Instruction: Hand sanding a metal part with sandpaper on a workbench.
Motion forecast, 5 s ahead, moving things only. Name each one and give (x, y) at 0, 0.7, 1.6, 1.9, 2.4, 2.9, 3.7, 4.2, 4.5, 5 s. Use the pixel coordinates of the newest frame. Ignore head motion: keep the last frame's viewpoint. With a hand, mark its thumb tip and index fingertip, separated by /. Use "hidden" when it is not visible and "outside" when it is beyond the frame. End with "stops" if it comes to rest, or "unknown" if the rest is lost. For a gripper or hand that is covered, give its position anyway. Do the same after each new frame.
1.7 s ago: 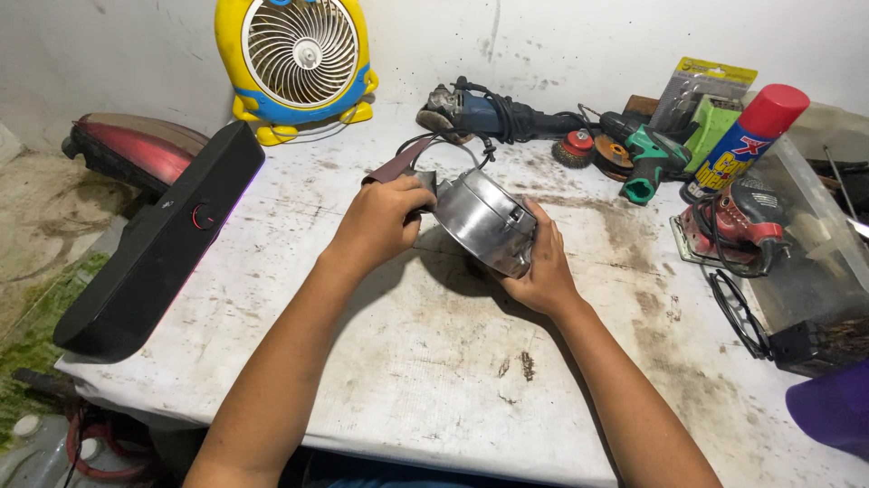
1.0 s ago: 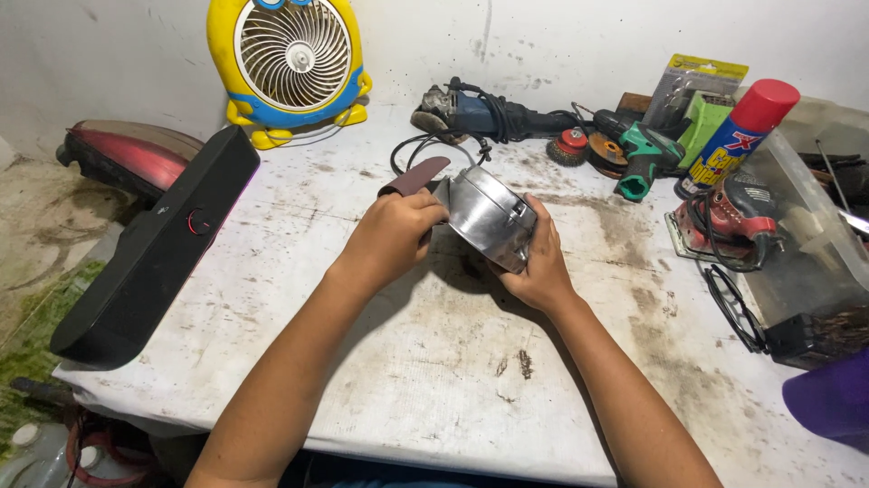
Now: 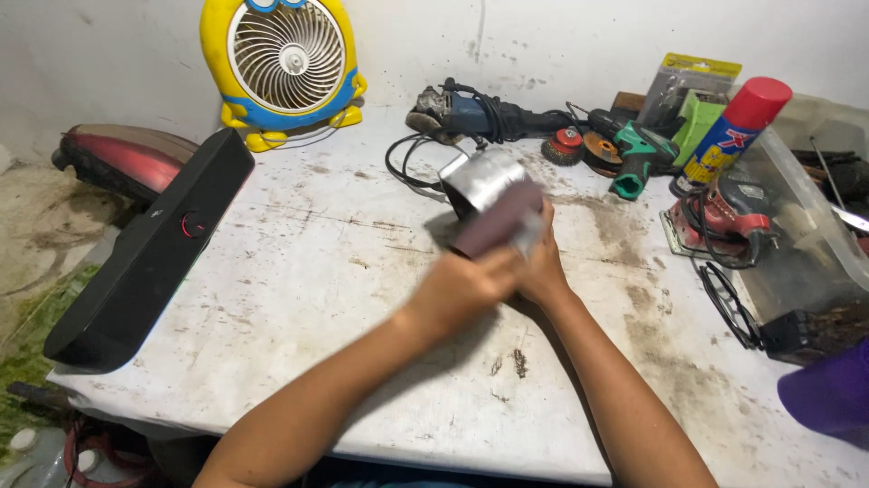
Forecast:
shiny round metal housing: (486, 190) (500, 207) (492, 208) (489, 211) (495, 210) stops
maroon sandpaper sheet: (500, 221) (438, 182) (423, 164) (421, 162) (445, 186) (440, 179) (436, 176) (459, 198) (465, 198) (447, 178)
left hand: (504, 272)/(516, 273) (459, 241)/(486, 199) (442, 216)/(466, 184) (438, 217)/(463, 190) (468, 249)/(478, 234) (462, 231)/(458, 227) (460, 226)/(455, 222) (473, 240)/(468, 246) (480, 241)/(472, 247) (468, 223)/(459, 231)
right hand: (499, 255)/(542, 200) (482, 255)/(526, 194) (479, 259)/(523, 196) (476, 258)/(519, 197) (479, 258)/(523, 196) stops

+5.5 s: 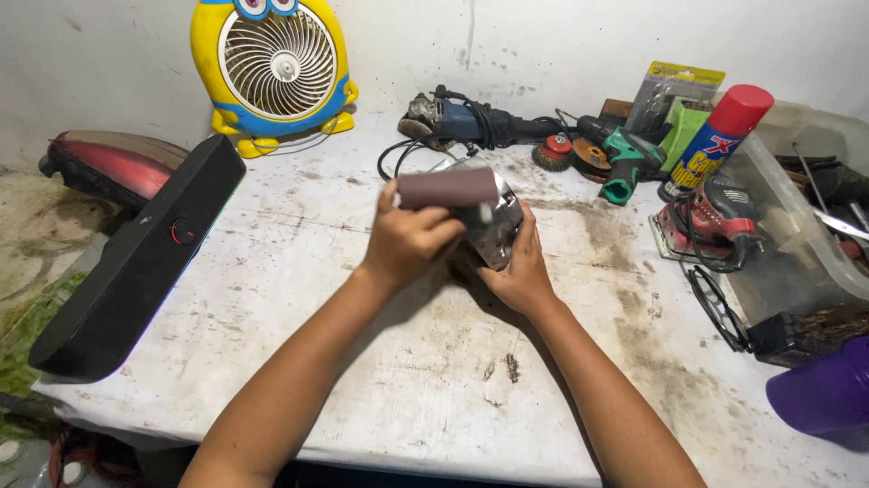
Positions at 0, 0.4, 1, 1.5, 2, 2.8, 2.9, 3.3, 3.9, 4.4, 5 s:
maroon sandpaper sheet: (448, 190) (415, 166) (409, 170) (449, 190) (412, 164) (448, 204) (454, 200) (433, 183) (434, 183) (433, 171) (448, 177)
left hand: (466, 224)/(458, 226) (437, 214)/(447, 201) (435, 228)/(455, 203) (466, 244)/(482, 210) (447, 210)/(456, 171) (480, 253)/(496, 218) (479, 247)/(497, 213) (461, 231)/(477, 199) (467, 238)/(483, 201) (467, 224)/(481, 189) (477, 236)/(492, 200)

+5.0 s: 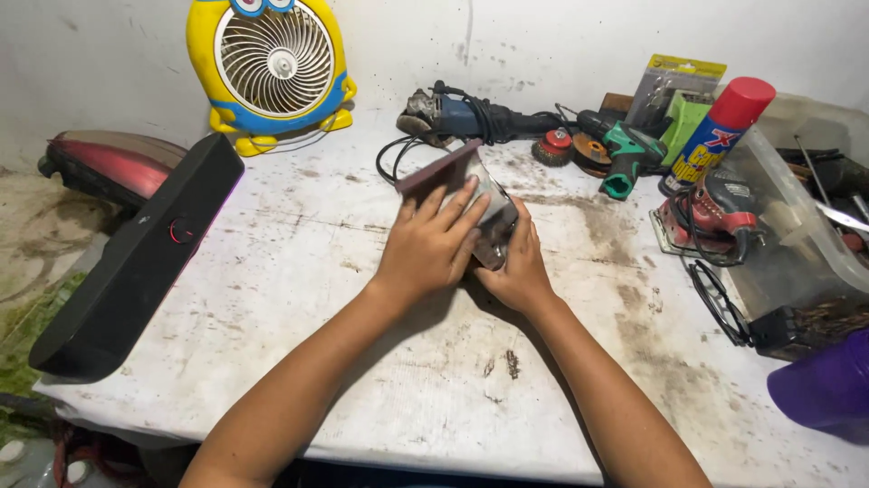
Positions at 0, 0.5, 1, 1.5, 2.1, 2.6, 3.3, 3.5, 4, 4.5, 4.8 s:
shiny round metal housing: (492, 220) (489, 221) (486, 220) (493, 226) (474, 235) (475, 202) (488, 194) (487, 192) (466, 233) (473, 238) (481, 231)
maroon sandpaper sheet: (445, 174) (457, 190) (428, 179) (460, 181) (435, 204) (438, 248) (497, 250) (497, 250) (571, 218) (525, 229) (529, 225)
left hand: (475, 233)/(490, 197) (475, 243)/(486, 217) (468, 228)/(478, 194) (487, 235)/(502, 194) (459, 251)/(472, 207) (454, 294)/(463, 272) (497, 231)/(483, 228) (494, 231)/(486, 228) (453, 268)/(463, 172) (474, 288)/(465, 191) (487, 278)/(472, 188)
right hand: (481, 269)/(511, 200) (479, 270)/(509, 201) (477, 272)/(506, 198) (481, 270)/(511, 203) (470, 281)/(486, 211) (480, 268)/(513, 196) (473, 282)/(531, 181) (475, 292)/(528, 187) (553, 218)/(584, 199) (517, 244)/(510, 213) (522, 249)/(518, 203)

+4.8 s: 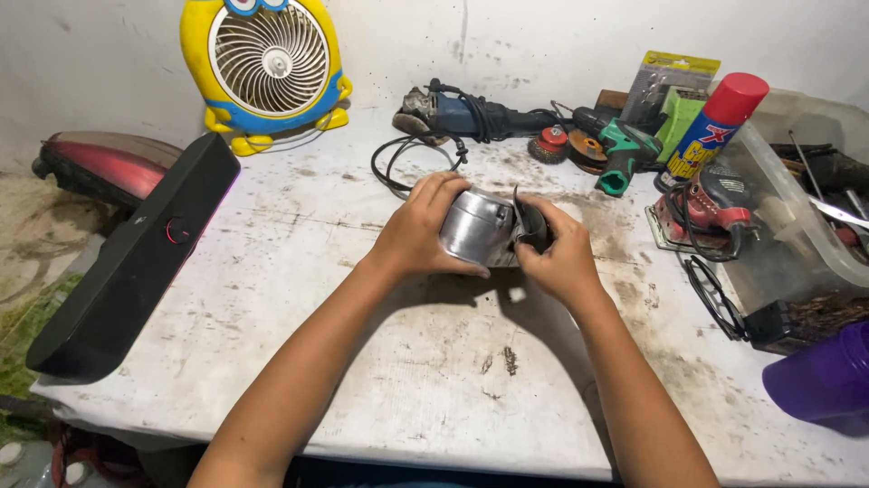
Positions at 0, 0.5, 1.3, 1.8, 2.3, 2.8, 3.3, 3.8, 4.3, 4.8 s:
shiny round metal housing: (481, 229) (455, 196) (468, 205) (481, 204) (495, 213) (484, 210) (474, 211) stops
maroon sandpaper sheet: (528, 222) (500, 231) (518, 218) (541, 223) (554, 225) (547, 219) (545, 200) (545, 193) (525, 199) (525, 204)
looped black cable: (414, 163) (400, 144) (394, 166) (378, 180) (378, 186) (340, 227) stops
left hand: (487, 275)/(471, 186) (456, 233)/(414, 163) (466, 248)/(443, 173) (477, 247)/(465, 168) (475, 254)/(478, 179) (484, 258)/(455, 178) stops
right hand: (522, 247)/(517, 201) (507, 252)/(488, 205) (514, 235)/(513, 189) (533, 228)/(529, 195) (530, 222)/(530, 201) (529, 228)/(530, 192) (533, 252)/(510, 212) (527, 238)/(506, 210) (504, 256)/(494, 232) (505, 241)/(493, 244)

